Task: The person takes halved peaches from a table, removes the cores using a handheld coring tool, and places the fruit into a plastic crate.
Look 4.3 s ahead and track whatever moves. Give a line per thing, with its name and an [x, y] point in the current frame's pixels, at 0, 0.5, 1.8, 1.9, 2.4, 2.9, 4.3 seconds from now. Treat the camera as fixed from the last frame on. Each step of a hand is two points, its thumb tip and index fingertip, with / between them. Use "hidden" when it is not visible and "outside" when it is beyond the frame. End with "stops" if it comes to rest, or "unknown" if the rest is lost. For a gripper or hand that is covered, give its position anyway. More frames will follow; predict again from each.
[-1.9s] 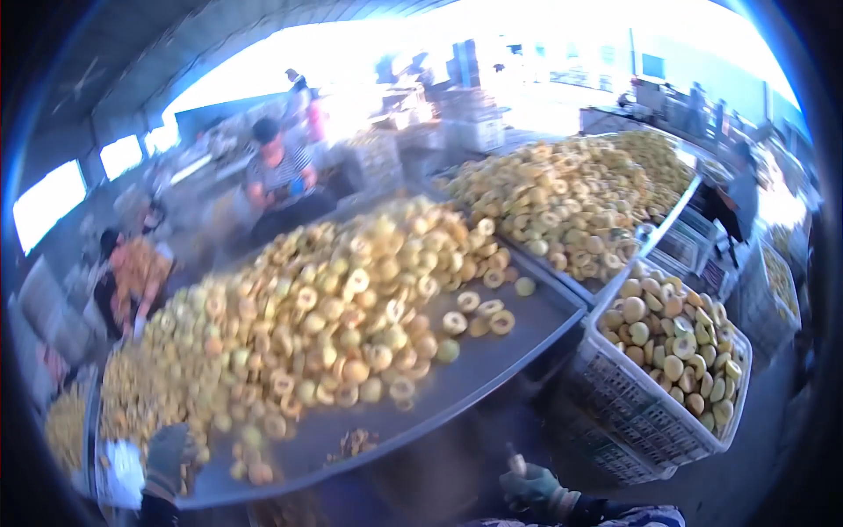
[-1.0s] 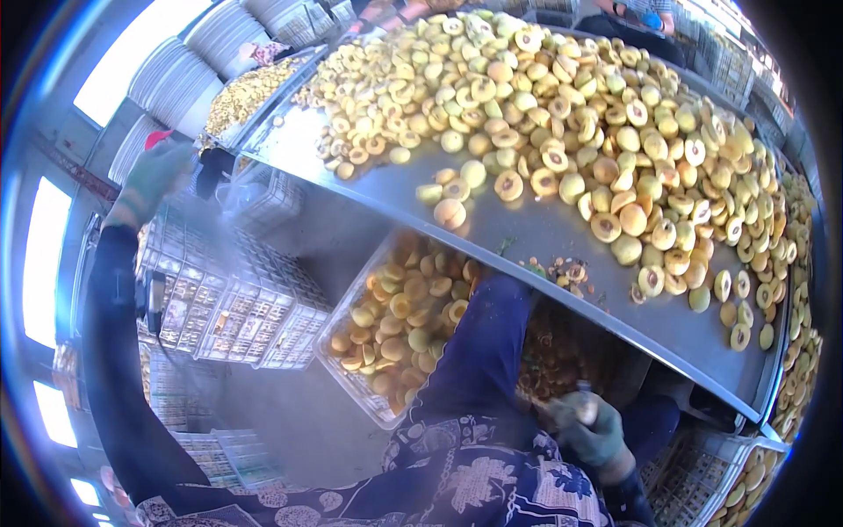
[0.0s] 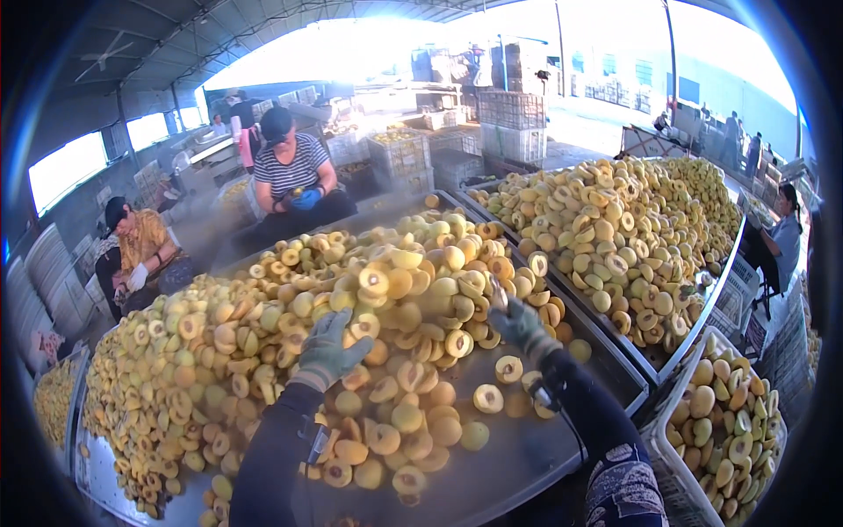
metal loop coring tool with pale handle: [498, 295] [492, 297] [510, 314] [497, 326] [459, 405] outside outside
yellow peach half: hidden hidden [434, 361] [437, 379] [423, 436] outside outside
left hand: [369, 345]/[345, 313] [421, 350]/[393, 325] [449, 365]/[433, 345] [451, 383]/[435, 362] [443, 448]/[408, 397] outside outside
right hand: [493, 312]/[495, 307] [486, 309]/[492, 308] [504, 320]/[501, 301] [488, 343]/[484, 324] [451, 427]/[446, 423] outside outside

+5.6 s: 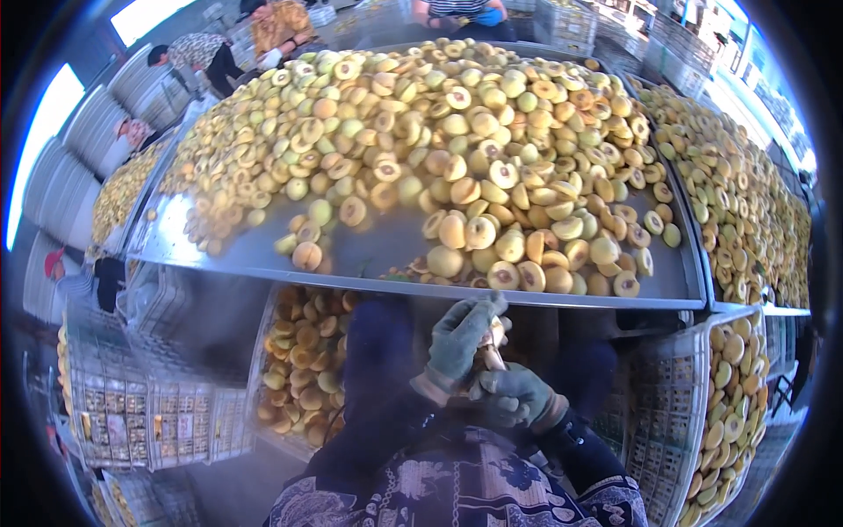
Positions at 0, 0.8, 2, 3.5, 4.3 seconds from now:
metal loop coring tool with pale handle: [491, 353] [490, 342] [498, 318] [505, 333] [506, 345]
yellow peach half: hidden hidden [475, 301] [488, 321] [486, 328]
left hand: [488, 303]/[496, 299] [336, 284]/[327, 280] [464, 272]/[482, 263] [473, 299]/[492, 279] [472, 305]/[489, 286]
right hand: [492, 376]/[494, 399] [481, 357]/[470, 371] [485, 343]/[485, 329] [491, 363]/[492, 353] [493, 360]/[471, 359]

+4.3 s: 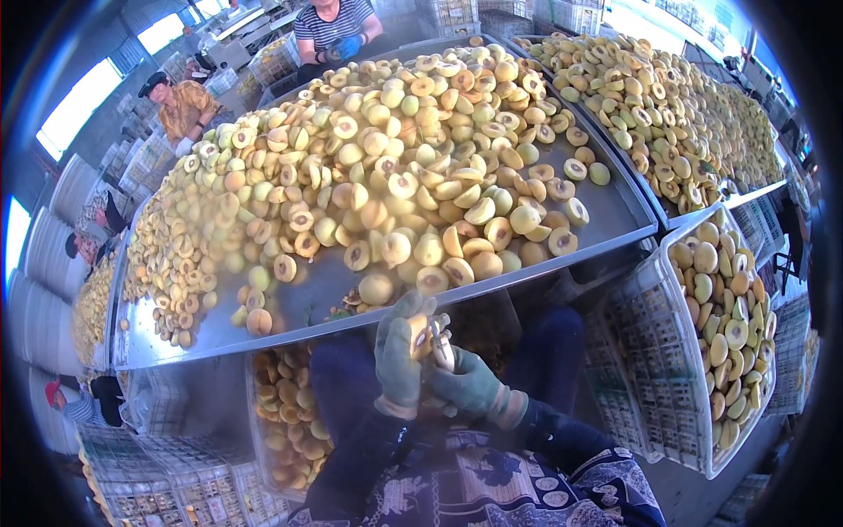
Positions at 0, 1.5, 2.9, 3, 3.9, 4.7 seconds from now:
metal loop coring tool with pale handle: [443, 348] [438, 347] [469, 341] [464, 334] hidden hidden
orange-yellow peach half: [375, 289] [375, 289] [380, 267] [379, 271] [522, 295] hidden
left hand: [394, 322]/[412, 297] [414, 304]/[427, 298] [386, 278]/[378, 264] [379, 280]/[381, 266] [532, 271]/[534, 275] [638, 308]/[637, 312]
right hand: [434, 366]/[414, 371] [437, 382]/[425, 384] [451, 366]/[449, 368] [447, 357]/[443, 357] [479, 325]/[478, 321] [521, 316]/[519, 315]

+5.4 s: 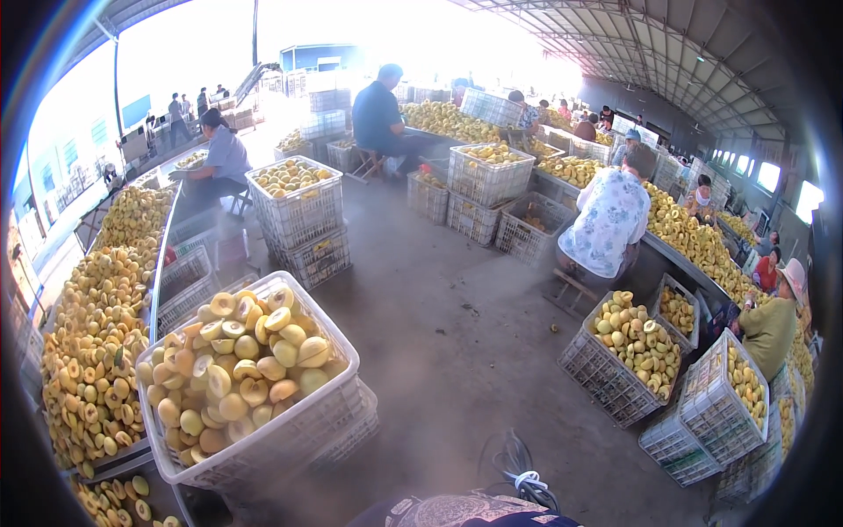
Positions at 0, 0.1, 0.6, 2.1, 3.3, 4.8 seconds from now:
left hand: [215, 508]/[221, 506] [216, 508]/[222, 506] outside unknown

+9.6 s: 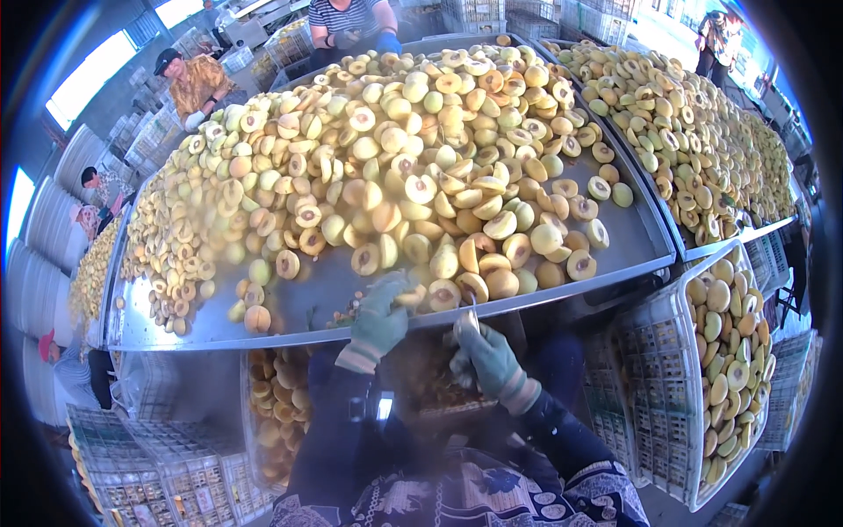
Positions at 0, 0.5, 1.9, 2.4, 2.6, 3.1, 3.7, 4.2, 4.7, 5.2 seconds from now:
metal loop coring tool with pale handle: [470, 320] [452, 362] [446, 372] [452, 377] [444, 369] [451, 353] [460, 335] [475, 339] [479, 349] [468, 327]
yellow peach half: [410, 298] [424, 356] [443, 355] [373, 360] hidden hidden hidden hidden hidden hidden
yellow peach half: [443, 295] [443, 295] [443, 295] [443, 295] [443, 295] [427, 291] [407, 287] [454, 326] [458, 335] [450, 337]
left hand: [408, 301]/[414, 284] [401, 329]/[431, 312] [423, 328]/[444, 314] [363, 333]/[374, 328] [292, 338]/[275, 328] [426, 300]/[419, 268] [382, 275]/[403, 270] [433, 304]/[458, 287] [437, 321]/[454, 300] [438, 317]/[452, 298]
right hand: [455, 332]/[447, 343] [428, 383]/[436, 354] [436, 399]/[427, 391] [451, 406]/[449, 420] [434, 386]/[434, 394] [435, 365]/[434, 366] [456, 344]/[446, 335] [460, 361]/[467, 345] [465, 370]/[464, 349] [458, 336]/[462, 319]

